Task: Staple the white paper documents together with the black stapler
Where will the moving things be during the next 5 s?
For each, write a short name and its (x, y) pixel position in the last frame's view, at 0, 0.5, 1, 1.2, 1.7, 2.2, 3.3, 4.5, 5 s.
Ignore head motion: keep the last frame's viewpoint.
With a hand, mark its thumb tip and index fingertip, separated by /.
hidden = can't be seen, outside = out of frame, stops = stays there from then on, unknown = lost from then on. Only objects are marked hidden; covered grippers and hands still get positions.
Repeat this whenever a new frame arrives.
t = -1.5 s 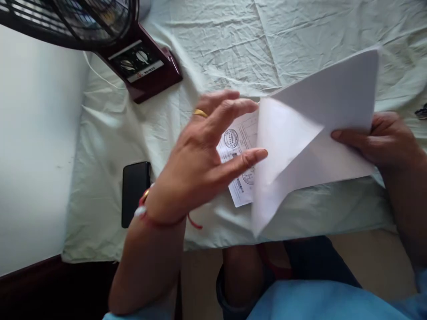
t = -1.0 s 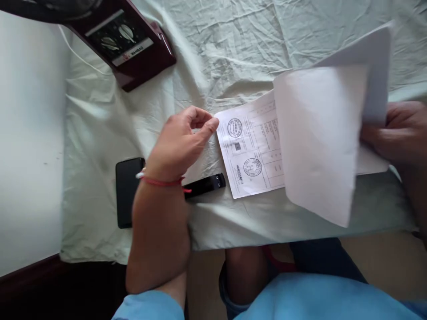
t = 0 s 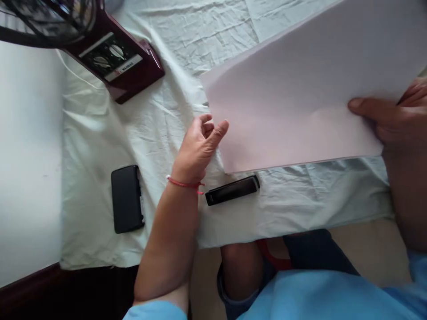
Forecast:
stack of white paper documents: (304, 98) (281, 105) (292, 91) (293, 86) (293, 85) (292, 90) (281, 77) hidden (283, 139)
left hand: (226, 119)/(216, 119) (227, 128)/(219, 132) (240, 141)/(227, 137) (241, 145)/(230, 142) (233, 132)/(220, 146) (224, 128)/(212, 147) (218, 130)/(214, 128) unknown
right hand: (340, 102)/(353, 98) (325, 108)/(330, 111) (332, 96)/(338, 96) (333, 93)/(341, 92) (334, 96)/(339, 91) (336, 102)/(334, 98) (356, 93)/(344, 84) unknown

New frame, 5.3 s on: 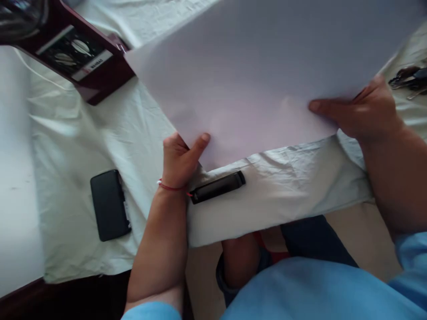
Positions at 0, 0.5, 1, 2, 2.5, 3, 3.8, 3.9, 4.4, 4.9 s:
stack of white paper documents: (264, 76) (279, 91) (290, 99) (287, 104) (289, 103) (294, 89) (271, 79) (275, 80) (278, 66) (275, 71)
left hand: (210, 135)/(206, 138) (223, 146)/(210, 125) (227, 162)/(228, 139) (230, 191)/(213, 173) (228, 179)/(208, 173) (228, 177)/(216, 174) (205, 114)/(197, 134) (216, 123)/(203, 129) (224, 133)/(214, 131) unknown
right hand: (305, 109)/(317, 101) (313, 111)/(324, 106) (324, 112)/(329, 101) (321, 115)/(320, 106) (323, 115)/(323, 105) (326, 105)/(328, 96) (311, 91)/(316, 88) (311, 89)/(317, 88) (313, 86)/(319, 82) (314, 88)/(316, 82)

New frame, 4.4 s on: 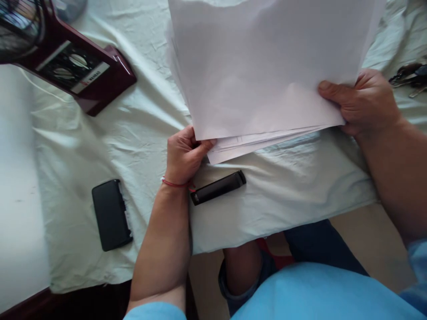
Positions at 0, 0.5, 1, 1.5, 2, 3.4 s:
stack of white paper documents: (274, 69) (271, 73) (275, 73) (270, 74) (268, 76) (260, 87)
right hand: (310, 87)/(317, 82) (312, 89)/(314, 83) (313, 84)/(317, 79) (314, 91)/(315, 85) (314, 88)/(314, 87) (314, 92)/(312, 90)

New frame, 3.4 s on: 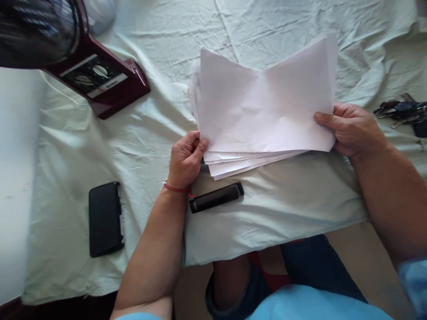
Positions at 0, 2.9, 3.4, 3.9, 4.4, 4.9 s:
stack of white paper documents: (264, 108) (259, 118) (257, 134) (255, 148) (270, 112) (279, 114)
left hand: (213, 138)/(210, 141) (198, 128)/(189, 102) unknown

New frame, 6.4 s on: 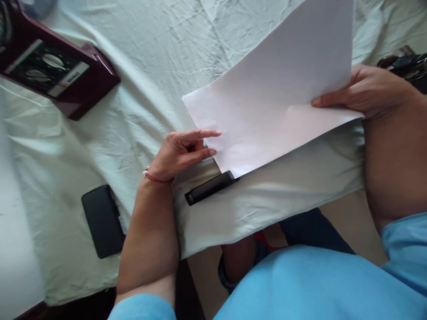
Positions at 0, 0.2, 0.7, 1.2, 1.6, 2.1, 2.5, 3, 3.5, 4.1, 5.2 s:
stack of white paper documents: (277, 98) (279, 101) (279, 104) (280, 91) (269, 56) (264, 72) (263, 68) (268, 65) (269, 63) (271, 60) (271, 64)
left hand: (218, 153)/(222, 137) (216, 160)/(196, 157) (227, 182)/(200, 172) (203, 153)/(187, 158) (182, 117)/(187, 113) (202, 127)/(192, 140) (194, 123)/(191, 142) (204, 136)/(201, 134) (205, 130)/(200, 141) (207, 130)/(195, 147) unknown
right hand: (306, 108)/(308, 98) (305, 108)/(308, 101) (306, 110)/(308, 100) (308, 101)/(309, 90) (302, 87)/(312, 68) (297, 91)/(307, 73) (300, 89)/(308, 71) (303, 88)/(311, 68) (303, 87)/(311, 68) (306, 81)/(315, 63) (301, 85)/(306, 87)

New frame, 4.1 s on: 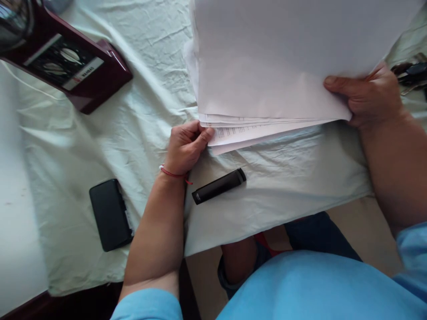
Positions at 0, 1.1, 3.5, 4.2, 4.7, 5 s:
stack of white paper documents: (287, 62) (284, 66) (280, 66) (279, 49) (279, 63) (281, 66)
maroon table fan: (52, 48) hidden (2, 39) stops
right hand: (320, 84)/(329, 67) (313, 88)/(317, 90) (316, 96)/(326, 83) (322, 86)/(335, 75) (320, 92)/(331, 71) (323, 91)/(331, 67)

